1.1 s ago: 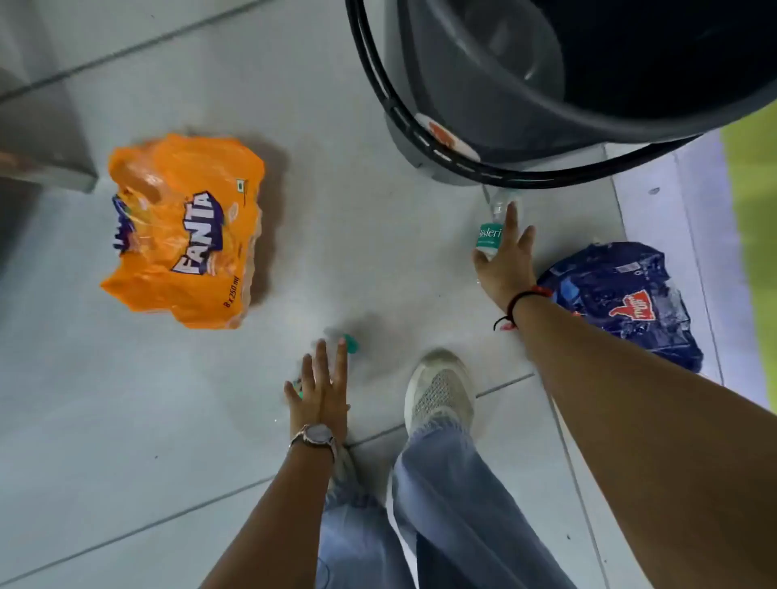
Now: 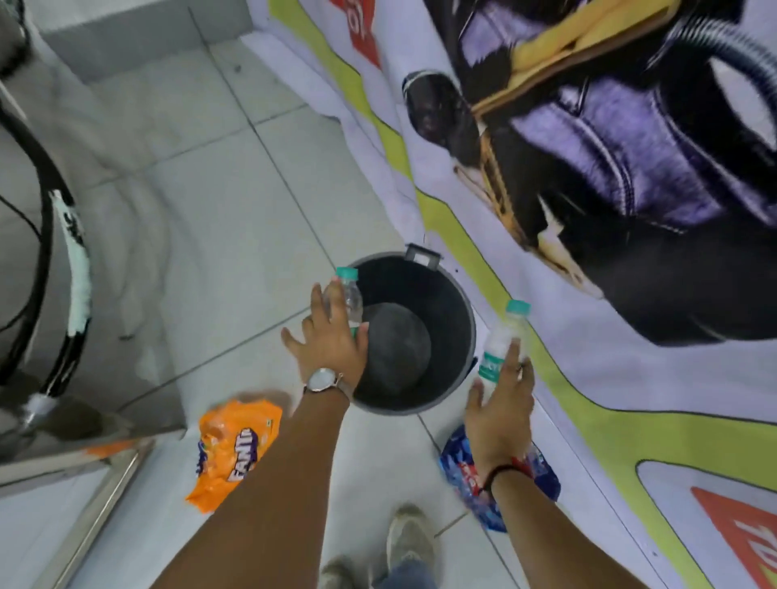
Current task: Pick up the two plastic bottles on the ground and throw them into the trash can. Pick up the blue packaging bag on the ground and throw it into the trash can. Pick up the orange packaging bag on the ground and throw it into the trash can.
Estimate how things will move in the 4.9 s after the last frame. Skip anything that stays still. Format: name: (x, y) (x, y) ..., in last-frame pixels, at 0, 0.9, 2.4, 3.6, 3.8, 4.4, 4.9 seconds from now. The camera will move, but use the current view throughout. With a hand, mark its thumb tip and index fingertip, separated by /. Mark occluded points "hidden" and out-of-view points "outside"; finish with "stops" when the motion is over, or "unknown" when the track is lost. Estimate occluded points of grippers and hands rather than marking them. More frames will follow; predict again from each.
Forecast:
blue Thums Up packaging bag: (498, 479) (498, 479) (498, 479) (206, 455) (212, 451) (224, 454) (187, 371)
orange Fanta packaging bag: (234, 449) (234, 449) (234, 449) (234, 449) (234, 449) (265, 509) (217, 457)
left hand: (361, 319)/(329, 277) (386, 320)/(369, 280) (434, 476)/(417, 443) (232, 489)/(218, 484) (229, 484)/(224, 482) (212, 486)/(233, 497) (170, 392)/(180, 399)
right hand: (474, 379)/(515, 339) (418, 337)/(439, 311) (467, 510)/(482, 505) (246, 429)/(243, 399) (261, 423)/(248, 394) (280, 422)/(266, 400) (284, 362)/(277, 318)

